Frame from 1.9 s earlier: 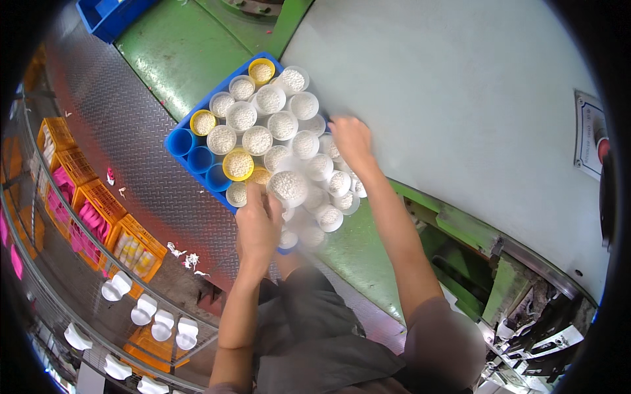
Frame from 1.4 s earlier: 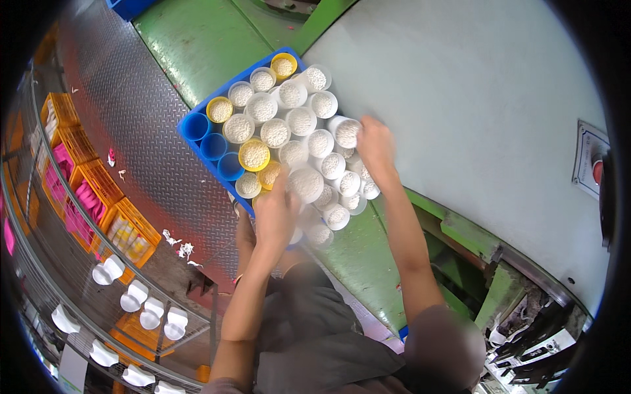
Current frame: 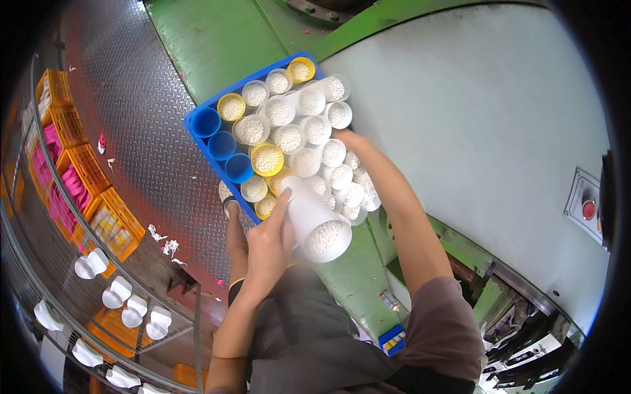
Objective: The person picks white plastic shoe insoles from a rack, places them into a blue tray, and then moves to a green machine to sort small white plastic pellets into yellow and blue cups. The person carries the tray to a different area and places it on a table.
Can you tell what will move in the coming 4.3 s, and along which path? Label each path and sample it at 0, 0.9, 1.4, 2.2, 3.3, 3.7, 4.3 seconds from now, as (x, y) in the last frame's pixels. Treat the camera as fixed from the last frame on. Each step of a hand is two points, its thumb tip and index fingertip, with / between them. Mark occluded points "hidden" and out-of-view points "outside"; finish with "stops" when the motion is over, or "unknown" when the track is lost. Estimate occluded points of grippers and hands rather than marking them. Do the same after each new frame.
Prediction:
tall white cup of pellets: (317, 227) (328, 222) (385, 165) (357, 144) stops
translucent cup of pellets: (334, 89) (334, 89) (334, 89) (334, 89) (348, 84) (270, 53) (257, 67)
left hand: (284, 219)/(288, 188) (293, 217)/(297, 186) (364, 164)/(367, 138) (346, 151)/(343, 141) (332, 82)/(332, 81) (250, 51)/(251, 47) (240, 64)/(240, 60)
right hand: (319, 137)/(316, 124) (378, 182)/(377, 176) (405, 175)/(402, 160) (364, 145)/(364, 136) (352, 25)/(354, 15) (326, 95)/(325, 91) (325, 92)/(325, 90)

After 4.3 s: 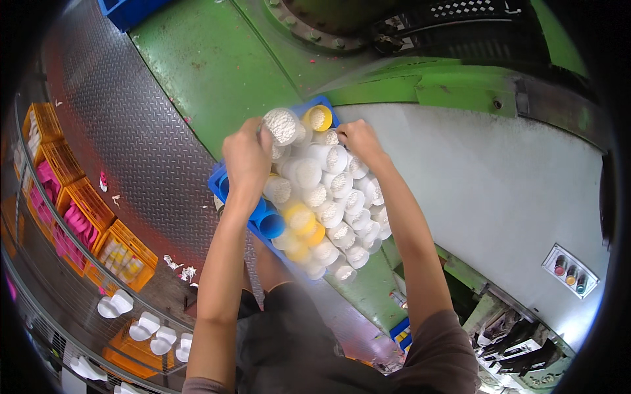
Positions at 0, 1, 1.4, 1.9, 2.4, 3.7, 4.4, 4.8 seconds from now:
translucent cup of pellets: (281, 127) (359, 142) (350, 139) (337, 140) (366, 147) (307, 153) (284, 131) (282, 131)
translucent cup of pellets: hidden hidden hidden hidden hidden (213, 150) (260, 150) (261, 150)
left hand: (265, 128)/(261, 121) (343, 139)/(344, 138) (332, 128)/(333, 127) (316, 121)/(316, 116) (328, 134)/(327, 133) (193, 151)/(193, 149) (243, 151)/(242, 145) (245, 152)/(243, 149)
right hand: (340, 135)/(340, 132) (342, 105)/(339, 99) (354, 126)/(347, 117) (353, 135)/(341, 125) (389, 149)/(378, 133) (342, 142)/(327, 132) (307, 143)/(297, 143) (305, 151)/(299, 149)

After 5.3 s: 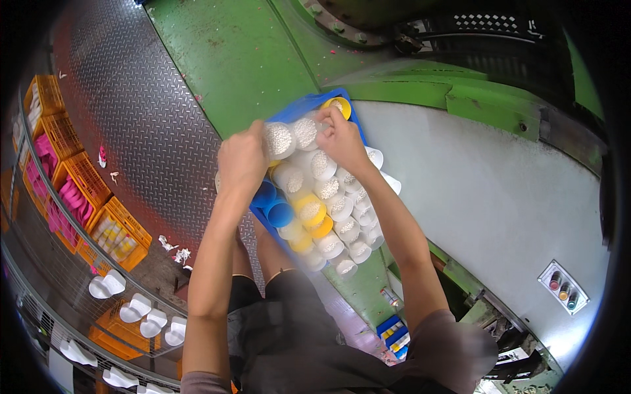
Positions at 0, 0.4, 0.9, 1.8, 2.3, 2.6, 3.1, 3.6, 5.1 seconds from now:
translucent cup of pellets: (306, 133) (302, 139) (302, 139) (302, 139) (302, 139) (302, 139) (355, 132) (359, 129) hidden
translucent cup of pellets: (278, 140) (268, 137) (255, 144) (249, 152) (242, 156) (239, 155) (242, 152) (261, 149) (248, 151)
yellow cup of pellets: (337, 107) (337, 107) (337, 107) (337, 107) (337, 107) (337, 107) (337, 107) (337, 107) (349, 118)
left hand: (260, 140)/(259, 134) (250, 137)/(247, 130) (236, 145)/(234, 139) (229, 153)/(226, 150) (223, 159)/(221, 154) (221, 159)/(218, 153) (224, 153)/(222, 150) (243, 149)/(240, 145) (231, 153)/(228, 149)
right hand: (315, 133)/(317, 119) (352, 129)/(351, 129) (324, 131)/(317, 118) (357, 134)/(356, 129) (355, 75)/(350, 70) (325, 131)/(322, 121) (381, 136)/(378, 134) (381, 132)/(380, 135) (366, 118)/(371, 121)

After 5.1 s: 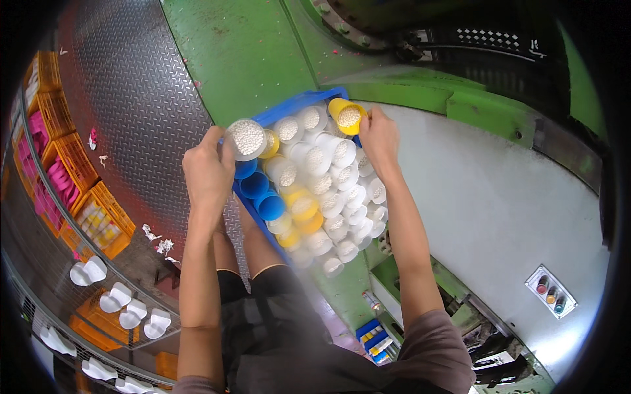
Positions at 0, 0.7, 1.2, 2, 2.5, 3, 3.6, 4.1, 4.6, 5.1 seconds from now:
translucent cup of pellets: (246, 139) (250, 139) (232, 139) (213, 148) (209, 150) (207, 150) (237, 142) (283, 127) (346, 131) (363, 137)
yellow cup of pellets: (347, 116) (300, 133) (300, 133) (300, 133) (300, 133) (307, 131) (362, 125) (338, 112) (336, 106) (336, 106)
left hand: (228, 139)/(226, 136) (233, 140)/(231, 138) (216, 142)/(213, 140) (195, 152)/(194, 148) (191, 154)/(190, 151) (187, 153)/(187, 152) (218, 144)/(218, 140) (265, 126)/(262, 123) (333, 124)/(327, 123) (334, 133)/(332, 119)
right hand: (363, 118)/(368, 121) (335, 110)/(332, 107) (326, 115)/(325, 113) (336, 103)/(334, 101) (336, 86)/(333, 83) (323, 121)/(320, 114) (379, 127)/(373, 128) (348, 113)/(351, 114) (365, 130)/(351, 128) (382, 141)/(377, 138)

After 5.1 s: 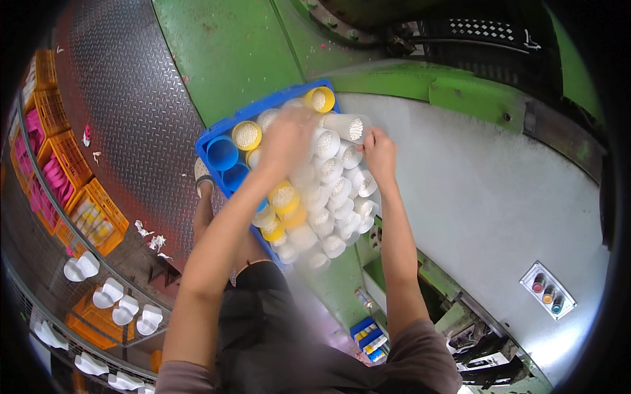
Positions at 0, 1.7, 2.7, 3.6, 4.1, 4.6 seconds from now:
clear cup of white pellets: hidden (289, 250) (289, 250) (269, 296) (254, 288) (253, 283)
left hand: (315, 123)/(313, 110) outside (273, 246)/(266, 245) (260, 298)/(252, 302) (245, 293)/(238, 298) (244, 289)/(238, 294)
right hand: (368, 133)/(364, 131) (278, 262)/(287, 254) (283, 265)/(287, 249) (287, 253)/(287, 246) (275, 226)/(277, 224) (276, 225)/(278, 224)

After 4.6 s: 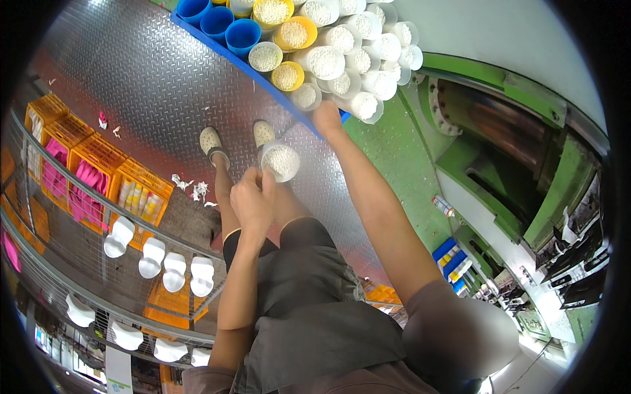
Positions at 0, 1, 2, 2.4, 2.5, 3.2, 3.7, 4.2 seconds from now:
clear cup of white pellets: (280, 162) (336, 123) (330, 116) stops
clear cup of cream pellets: (265, 56) (265, 56) (266, 57) (238, 116) (229, 135) (203, 159) (231, 102) (266, 59)
left hand: (268, 170)/(264, 183) (327, 130)/(319, 139) (259, 63)/(251, 76) (227, 132)/(226, 149) (221, 150)/(221, 166) (204, 169)/(209, 184) (229, 112)/(234, 124) (261, 65)/(258, 75)
right hand: (310, 107)/(313, 107) (347, 135)/(343, 134) (340, 140)/(341, 133) (285, 93)/(283, 82) (266, 76)/(263, 70) (266, 53)/(269, 58) (324, 114)/(322, 108) (375, 221)/(375, 218)

